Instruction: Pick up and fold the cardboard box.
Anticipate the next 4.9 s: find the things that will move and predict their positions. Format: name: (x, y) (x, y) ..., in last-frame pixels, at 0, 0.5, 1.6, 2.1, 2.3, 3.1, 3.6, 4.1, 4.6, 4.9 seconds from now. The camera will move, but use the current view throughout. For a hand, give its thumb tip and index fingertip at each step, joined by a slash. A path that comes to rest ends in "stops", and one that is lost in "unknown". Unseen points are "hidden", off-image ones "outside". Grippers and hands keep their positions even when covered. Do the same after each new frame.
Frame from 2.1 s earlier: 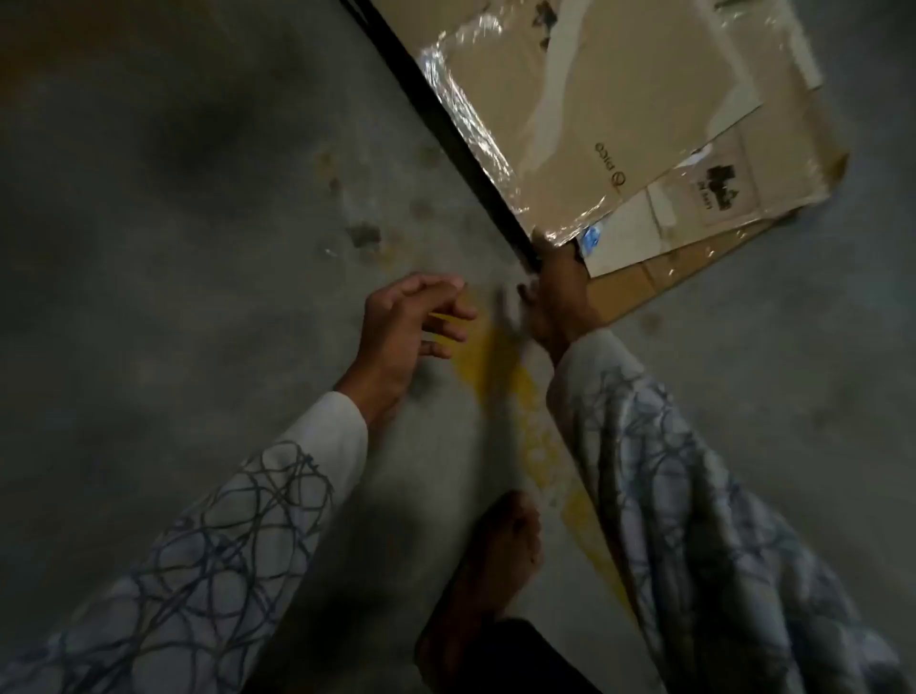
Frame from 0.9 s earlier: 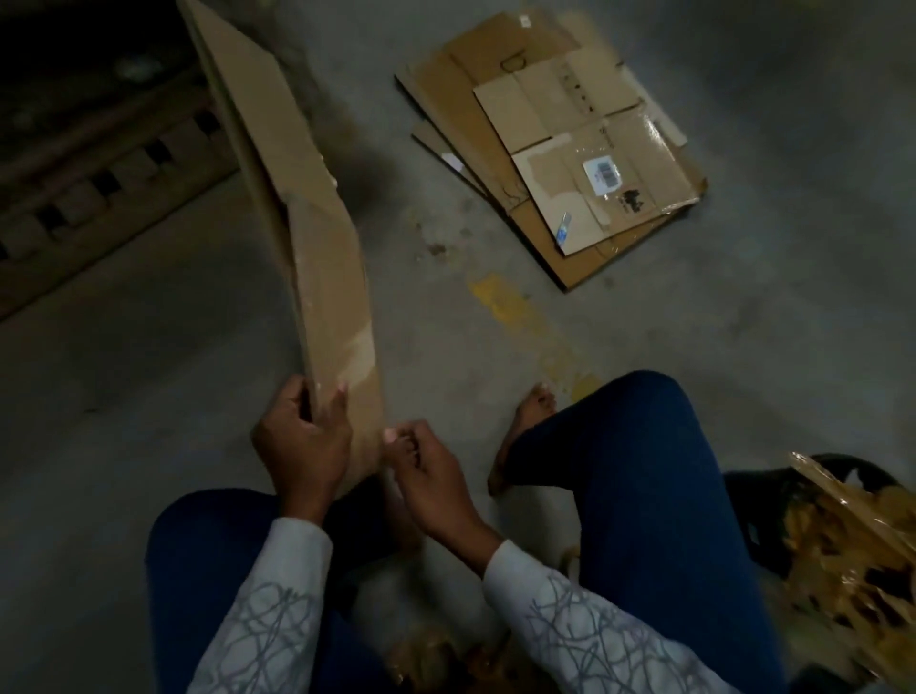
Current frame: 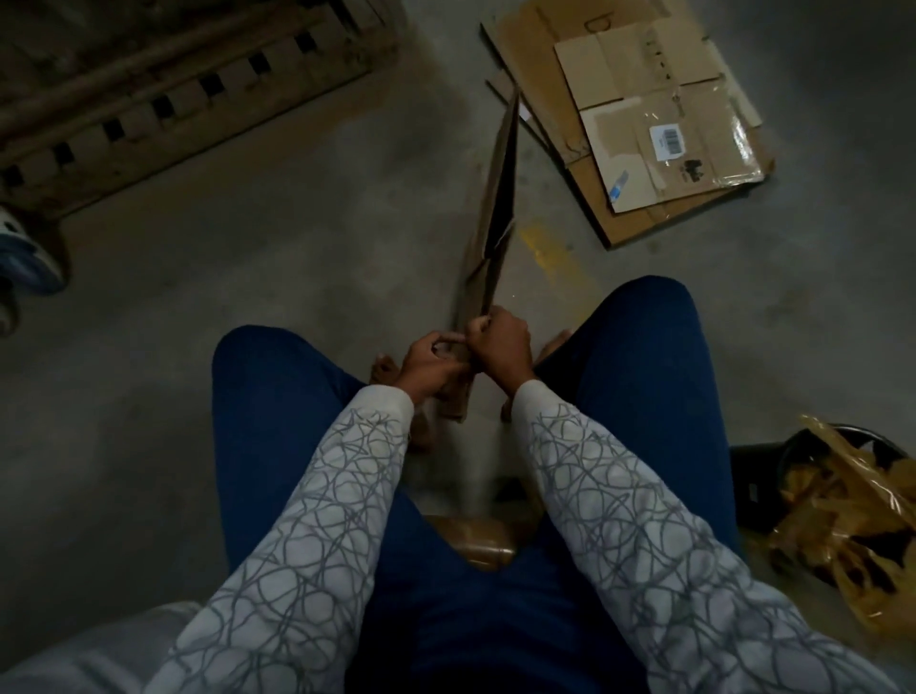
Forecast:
small brown cardboard box: (487, 250) (439, 264) (416, 219) (414, 215) (435, 201) (447, 213) (452, 238) stops
left hand: (474, 367)/(465, 348) (409, 335)/(408, 338) (336, 264)/(343, 262) (342, 250)/(328, 247) (372, 239)/(353, 235) (438, 213)/(408, 233) (429, 213)/(378, 144) (431, 262)/(406, 226) (532, 194)/(517, 148) (631, 382)/(690, 312)
right hand: (478, 326)/(481, 338) (493, 322)/(492, 331) (446, 250)/(481, 200) (464, 249)/(472, 241) (462, 250)/(476, 239) (474, 267)/(475, 253) (456, 276)/(495, 230) (453, 270)/(490, 234) (579, 186)/(615, 170) (694, 384)/(748, 396)

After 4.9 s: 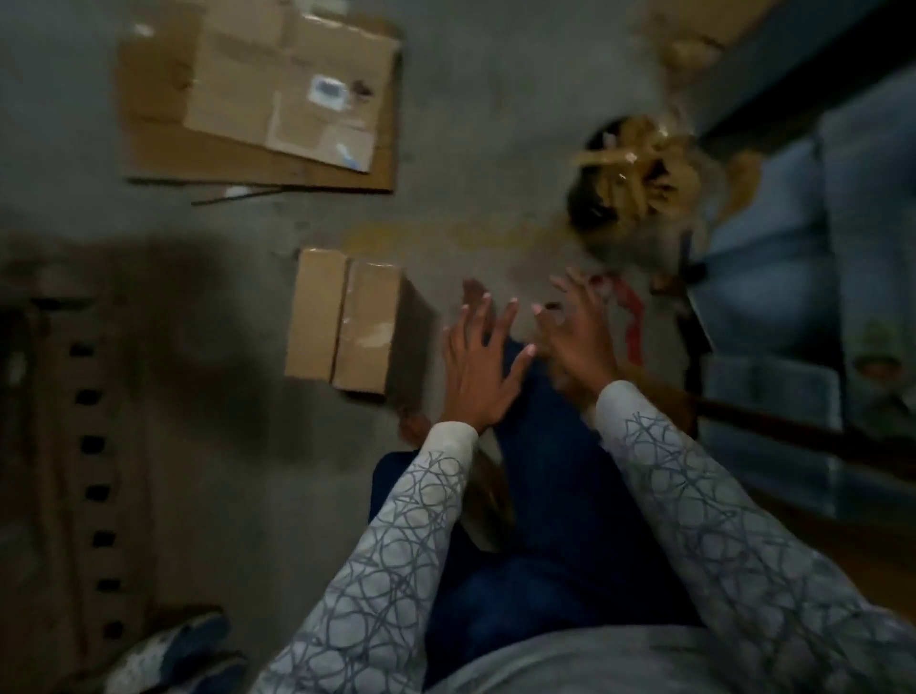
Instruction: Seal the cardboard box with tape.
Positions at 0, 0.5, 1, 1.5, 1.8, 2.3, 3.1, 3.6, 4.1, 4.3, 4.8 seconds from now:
roll of clear tape: hidden (609, 425) (573, 390) (379, 313) (362, 307) (434, 388) (487, 427) (468, 402) (376, 337) (359, 323) (353, 324)
left hand: (530, 347)/(513, 301) (568, 443)/(559, 418) (527, 405)/(501, 365) (387, 313)/(370, 298) (359, 315)/(351, 313) (447, 387)/(431, 387) (431, 441)/(437, 446) (445, 416)/(418, 411) (331, 404)/(341, 406) (316, 405)/(325, 402) (311, 410)/(324, 406)
right hand: (537, 310)/(550, 285) (589, 458)/(594, 455) (568, 410)/(566, 400) (396, 325)/(393, 315) (387, 314)/(375, 308) (425, 369)/(420, 372) (468, 418)/(466, 409) (445, 401)/(441, 396) (364, 368)/(359, 352) (339, 352)/(347, 325) (327, 342)/(317, 309)

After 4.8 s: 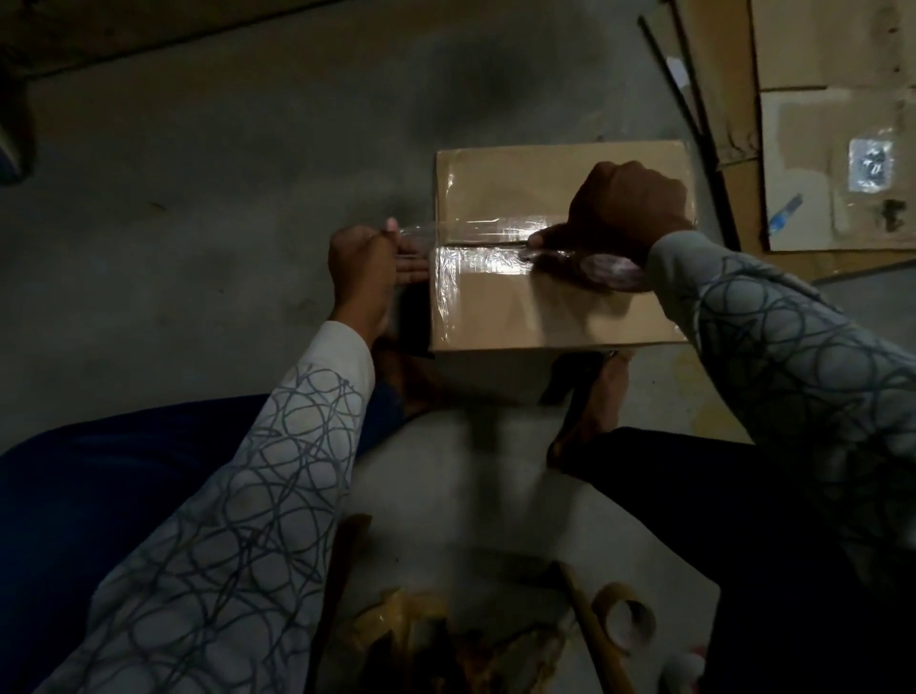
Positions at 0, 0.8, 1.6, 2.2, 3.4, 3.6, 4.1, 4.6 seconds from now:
small brown cardboard box: (551, 246) (551, 246) (551, 246) (551, 246) (447, 241) (430, 269) stops
roll of clear tape: (607, 266) (578, 262) (749, 248) (751, 267) (637, 346) stops
small cutter blade with blue grip: (784, 215) (784, 215) (784, 215) (784, 215) (784, 215) (784, 215) (785, 214) (749, 278)
left hand: (390, 226)/(403, 249) (503, 242)/(462, 193) (511, 262)/(466, 209) (520, 265)/(476, 206) (646, 387)/(653, 315) (735, 367)/(727, 310) (732, 275)/(745, 224) (732, 342)/(749, 300)
right hand: (544, 225)/(601, 194) (536, 222)/(568, 185) (693, 219)/(716, 204) (689, 229)/(709, 227) (699, 250)/(677, 275) (769, 245)/(734, 267) (778, 219)/(786, 244) (727, 281)/(749, 283)

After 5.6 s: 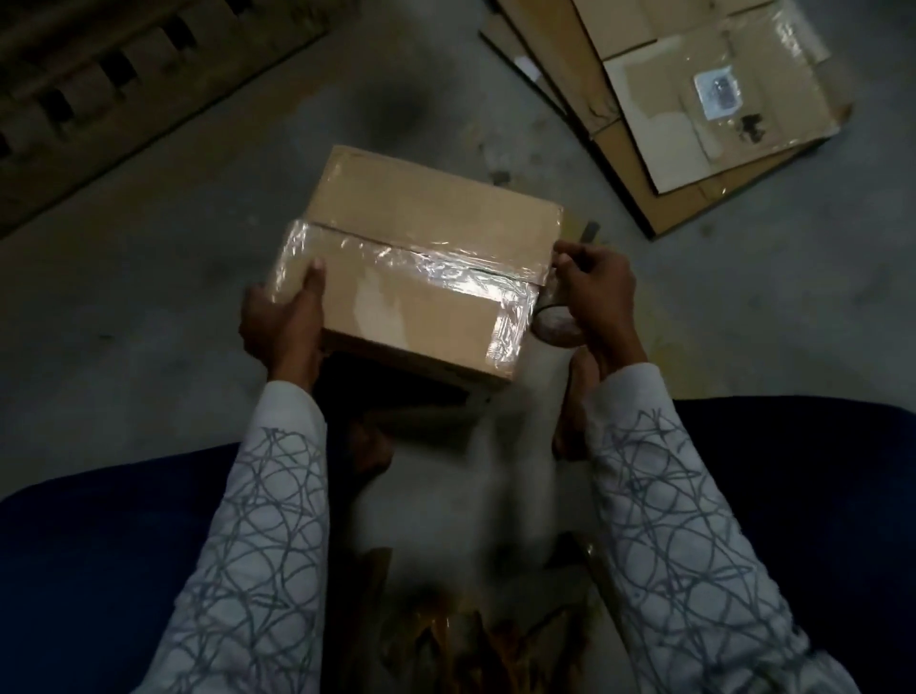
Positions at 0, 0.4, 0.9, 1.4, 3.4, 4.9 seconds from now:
small brown cardboard box: (418, 272) (420, 262) (407, 256) (407, 256) (407, 256) (426, 264)
roll of clear tape: (557, 321) (557, 321) (471, 384) (478, 381) (447, 435) (288, 269)
small cutter blade with blue grip: (585, 240) (527, 351) (492, 360) (515, 323) (433, 336) (555, 255)
left hand: (317, 261)/(284, 284) (367, 289)/(327, 254) (486, 350)/(469, 348) (488, 361)/(473, 353) (448, 398)/(432, 405) (328, 228)/(328, 240)
right hand: (560, 261)/(552, 248) (495, 360)/(517, 334) (472, 370)/(492, 339) (545, 366)/(520, 331) (452, 353)/(445, 331) (538, 275)/(541, 277)

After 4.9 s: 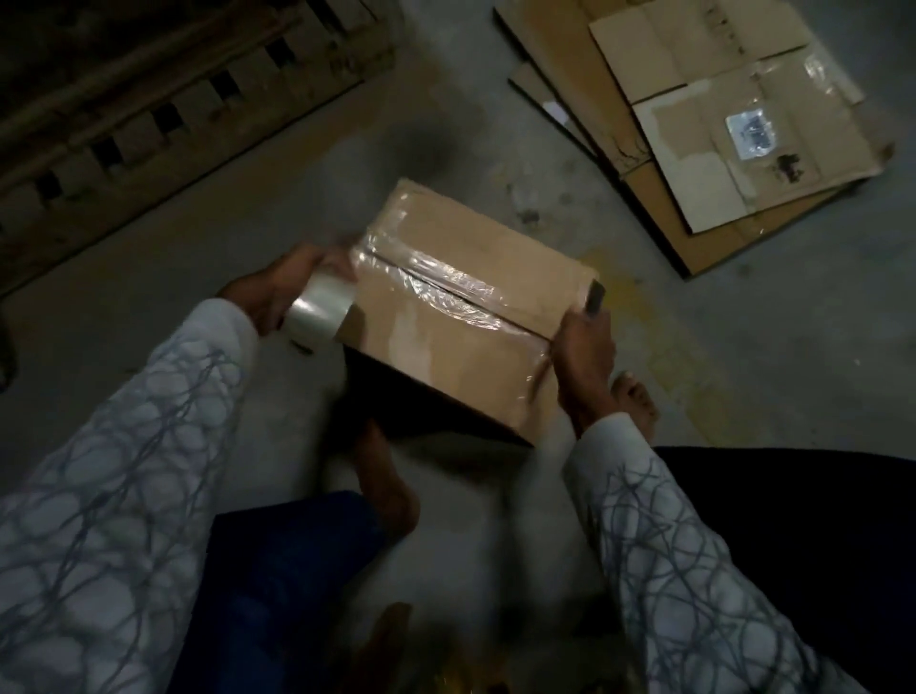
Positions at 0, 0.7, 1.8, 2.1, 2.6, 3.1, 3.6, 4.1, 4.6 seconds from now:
small brown cardboard box: (461, 308) (472, 334) (469, 677) stops
roll of clear tape: (319, 310) (412, 391) outside outside outside outside outside outside outside
small cutter blade with blue grip: (594, 299) (544, 335) outside outside outside outside outside outside outside
left hand: (362, 271)/(362, 284) (435, 351)/(354, 318) outside outside outside outside outside (479, 681)/(479, 684) outside/(471, 652)
right hand: (574, 318)/(576, 319) (501, 346)/(518, 365) outside outside outside outside outside outside outside

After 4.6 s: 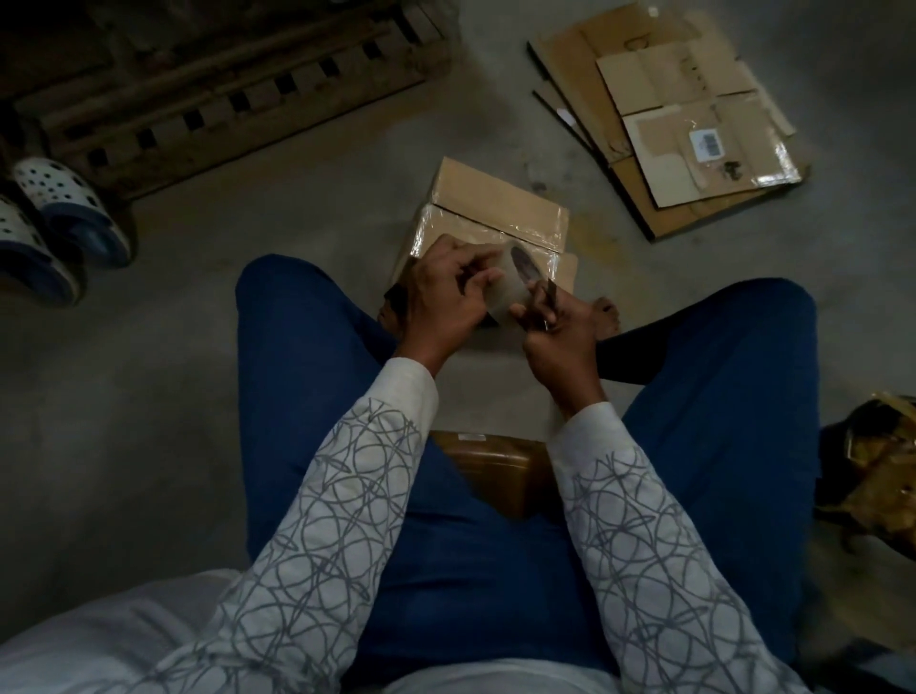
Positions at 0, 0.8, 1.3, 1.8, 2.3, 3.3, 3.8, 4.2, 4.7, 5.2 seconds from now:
roll of clear tape: (511, 279) (513, 274) (520, 281) (514, 261) (506, 253) (509, 261) (507, 264) (498, 259) (488, 254) (513, 268)
small cutter blade with blue grip: (551, 296) (551, 290) (564, 281) (572, 275) (575, 260) (590, 254) (585, 261) (578, 264) (581, 257) (623, 228)
left hand: (487, 271)/(491, 247) (485, 277)/(490, 267) (498, 264)/(494, 253) (514, 280)/(505, 273) (506, 286)/(500, 257) (510, 282)/(506, 263) (514, 285)/(509, 279) (508, 273)/(500, 284) (514, 271)/(501, 277) (554, 278)/(524, 272)
right hand: (522, 314)/(540, 329) (524, 307)/(552, 316) (527, 298)/(555, 314) (516, 283)/(546, 302) (537, 258)/(538, 244) (538, 261)/(569, 260) (550, 252)/(556, 265) (543, 261)/(545, 258) (543, 261)/(558, 273) (558, 255)/(598, 261)

